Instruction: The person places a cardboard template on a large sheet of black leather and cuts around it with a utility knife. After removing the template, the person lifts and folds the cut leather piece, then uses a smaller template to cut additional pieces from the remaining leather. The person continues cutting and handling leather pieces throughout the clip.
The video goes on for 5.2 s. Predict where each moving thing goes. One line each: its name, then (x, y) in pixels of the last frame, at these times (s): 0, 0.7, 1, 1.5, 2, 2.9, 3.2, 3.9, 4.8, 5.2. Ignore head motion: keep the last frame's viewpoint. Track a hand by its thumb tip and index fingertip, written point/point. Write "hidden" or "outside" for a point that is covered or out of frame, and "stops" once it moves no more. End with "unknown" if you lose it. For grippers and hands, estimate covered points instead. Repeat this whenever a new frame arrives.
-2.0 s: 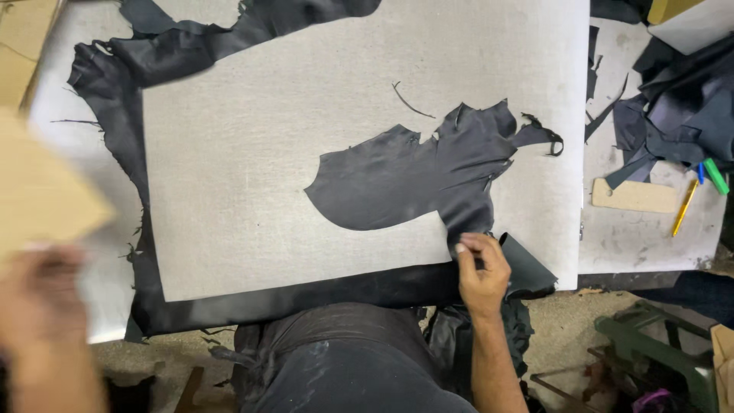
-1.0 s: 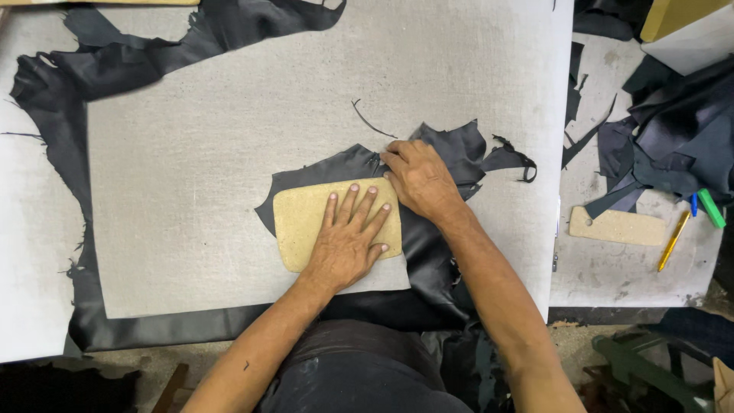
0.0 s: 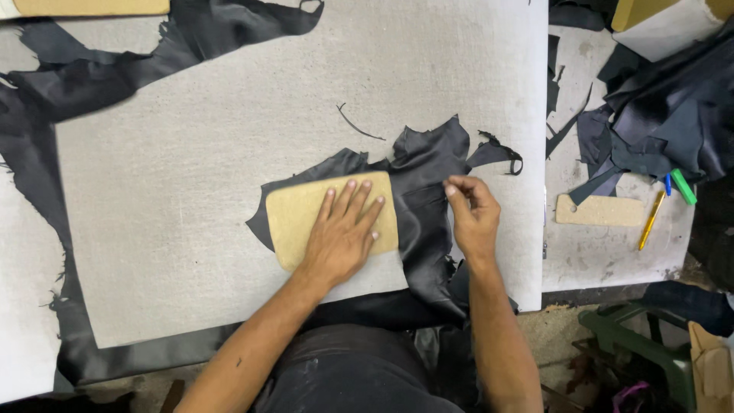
rounded rectangular cardboard template: (329, 218) (329, 196) (331, 199) (331, 200) (332, 213) (339, 210) (338, 208) (333, 206) (335, 213) (337, 214)
large ragged black leather hide: (367, 307) (360, 315) (361, 312) (363, 312) (364, 313) (351, 312) stops
silver utility knife: (545, 247) (545, 247) (545, 247) (545, 247) (545, 247) (545, 247) (545, 247) (545, 247) (546, 213) (504, 185)
left hand: (377, 235)/(380, 197) (380, 214)/(374, 169) (383, 216)/(377, 170) (386, 217)/(377, 169) (384, 238)/(377, 193) (288, 269)/(280, 242) (296, 259)/(285, 235) (288, 261)/(277, 236) (369, 240)/(350, 199) (377, 241)/(360, 201)
right hand: (449, 186)/(451, 177) (394, 254)/(396, 240) (393, 241)/(387, 228) (397, 242)/(400, 244) (395, 244)/(394, 229) (399, 238)/(400, 223) (401, 233)/(400, 220) (398, 233)/(394, 218) (549, 232)/(554, 218) (518, 201)/(511, 189)

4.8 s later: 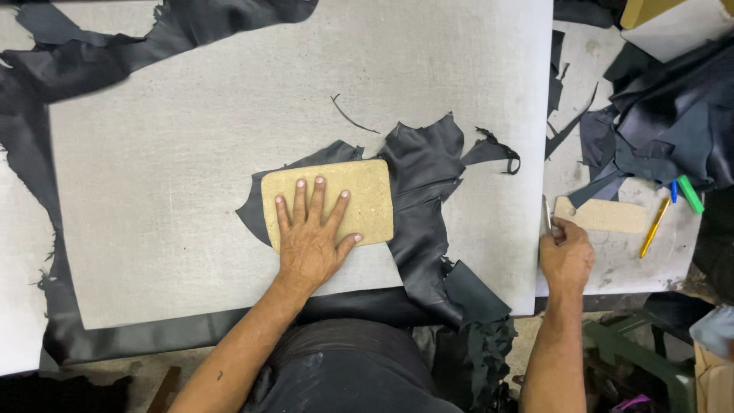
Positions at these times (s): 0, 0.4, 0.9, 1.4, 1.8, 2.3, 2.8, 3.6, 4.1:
silver utility knife: (547, 216) (502, 183) (431, 131) (433, 131) (365, 153) (306, 166) (414, 166) (397, 201) (326, 247)
left hand: (363, 235)/(345, 193) (370, 236)/(355, 195) (382, 234)/(372, 191) (383, 232)/(373, 187) (375, 234)/(351, 190) (363, 237)/(342, 193) (369, 236)/(348, 191) (376, 226)/(361, 179) (357, 167)/(341, 146)
right hand: (549, 235)/(556, 221) (516, 201)/(510, 189) (427, 142)/(440, 136) (434, 148)/(449, 142) (396, 162)/(379, 145) (328, 179)/(305, 163) (432, 185)/(427, 167) (400, 222)/(402, 199) (335, 259)/(340, 234)

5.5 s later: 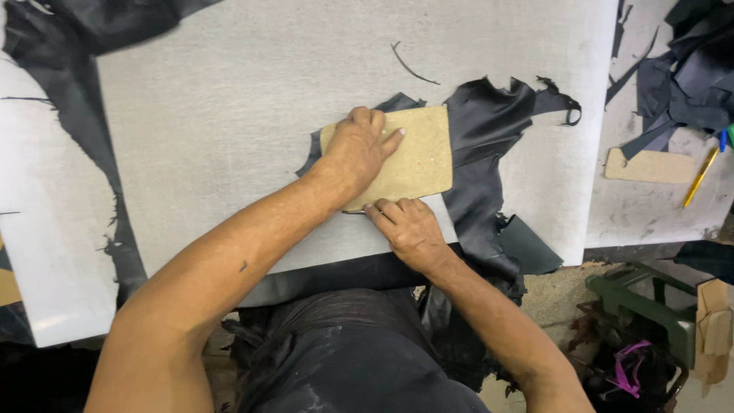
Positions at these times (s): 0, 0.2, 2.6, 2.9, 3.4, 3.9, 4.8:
rounded rectangular cardboard template: (396, 157) (395, 159) (279, 72) (279, 72) (279, 72) (279, 72) (448, 370)
silver utility knife: (358, 211) (399, 204) (416, 157) (421, 139) (372, 112) (420, 296) (420, 394)
right hand: (389, 226)/(371, 208) (432, 204)/(413, 193) (426, 139)/(431, 136) (425, 125)/(431, 123) (378, 123)/(385, 118) (409, 290)/(410, 294) (436, 368)/(430, 363)

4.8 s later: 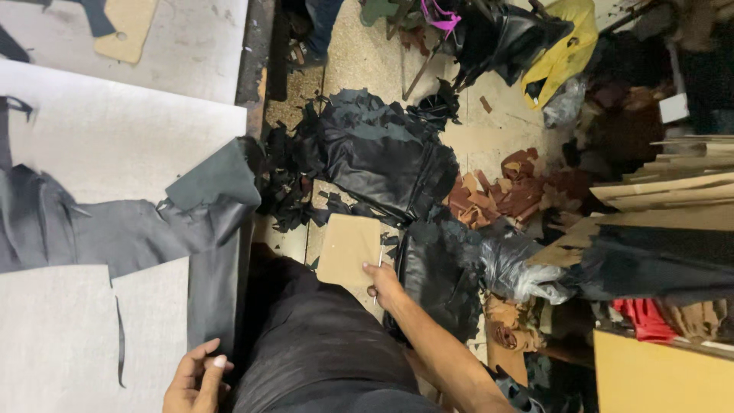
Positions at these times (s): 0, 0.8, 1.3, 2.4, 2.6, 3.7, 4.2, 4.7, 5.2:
rounded rectangular cardboard template: (349, 252) (350, 270) (214, 95) (110, 232) (208, 151) (351, 175) stops
large ragged black leather hide: (214, 301) (214, 301) (214, 301) (214, 301) (214, 301) (214, 301) (214, 301) (183, 309) (138, 307)
silver utility knife: (380, 271) (319, 180) (270, 108) (247, 146) (242, 154) (285, 168) (123, 210) (99, 215) outside
thin black leather sliver: (120, 342) (120, 342) (120, 342) (120, 342) (120, 342) (120, 342) (77, 335) (91, 349) outside
left hand: (224, 353)/(219, 336) (239, 327)/(238, 316) (238, 302)/(231, 303) (189, 347)/(160, 329) (213, 353)/(199, 327) (194, 313)/(178, 297) (112, 345)/(97, 359) (137, 356)/(139, 363) (145, 382)/(139, 386)
right hand: (357, 253)/(355, 255) (368, 264)/(366, 269) (246, 135)/(231, 122) (128, 256)/(122, 259) (225, 179)/(220, 179) (265, 172)/(263, 169) (116, 217)/(109, 210) (111, 223)/(125, 209) outside

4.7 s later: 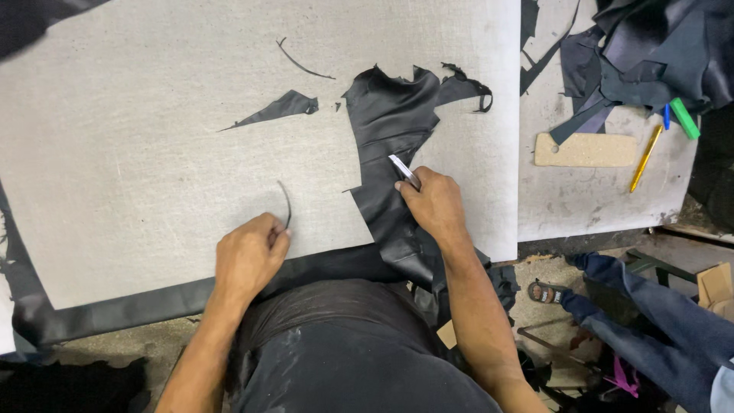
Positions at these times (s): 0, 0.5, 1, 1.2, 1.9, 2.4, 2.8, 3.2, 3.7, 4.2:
large ragged black leather hide: (327, 266) (340, 264) (309, 261) (309, 263) (264, 280) (241, 288) (237, 282) (304, 277) (316, 266) (302, 270)
silver utility knife: (405, 172) (430, 53) (433, 150) (540, 122) (329, 103) outside outside (399, 157) (390, 155) (387, 164)
thin black leather sliver: (287, 204) (183, 252) stops
left hand: (279, 233)/(271, 234) (256, 249)/(250, 241) (92, 199)/(79, 192) (32, 156)/(0, 145) (51, 193)/(36, 206) (91, 245)/(89, 236) outside (44, 260)/(49, 238) (332, 233)/(309, 166) (286, 208)/(255, 145)
right hand: (399, 184)/(413, 189) (411, 72)/(417, 69) (438, 161)/(451, 155) (514, 145)/(533, 142) (320, 128)/(342, 136) outside (285, 4)/outside (383, 170)/(393, 161) (380, 164)/(389, 147) (387, 169)/(383, 152)

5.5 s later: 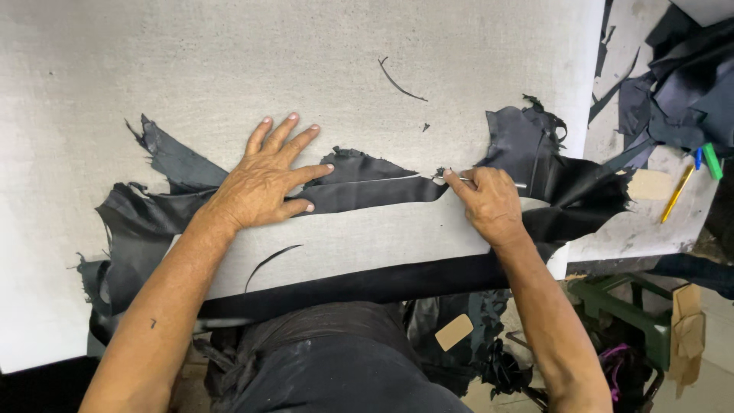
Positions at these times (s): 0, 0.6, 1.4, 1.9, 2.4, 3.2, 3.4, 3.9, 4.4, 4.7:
large ragged black leather hide: (350, 287) (316, 287) (354, 270) (354, 270) (354, 270) (354, 270) (353, 263) (349, 267) (360, 262) (380, 268)
silver utility knife: (468, 180) (319, 203) (432, 197) (427, 208) (461, 237) (360, 146) (388, 191) (341, 214) (341, 101) (394, 157)
straight black leather strip: (373, 194) (373, 194) (336, 203) (346, 199) (344, 192) outside outside stops
small looped leather scrap: hidden (442, 180) (442, 180) (442, 180) (444, 249) (451, 262) (451, 262) (451, 262) hidden hidden
ragged humped black leather scrap: (361, 164) (361, 164) (361, 164) (361, 164) (361, 164) (326, 166) (355, 209) hidden hidden hidden
left hand: (316, 210)/(336, 170) (304, 193)/(342, 140) (430, 190)/(421, 178) (430, 176)/(419, 168) (394, 188)/(393, 185) outside (189, 197)/(189, 187) (131, 161)/(128, 146) (169, 231)/(151, 229) (188, 220)/(169, 209)
right hand: (469, 191)/(447, 175) (320, 215)/(322, 191) (432, 206)/(434, 185) (426, 220)/(427, 198) (475, 227)/(461, 222) (355, 162)/(368, 138) (384, 213)/(392, 201) (324, 221)/(337, 199) (308, 109)/(314, 115) (372, 159)/(380, 157)

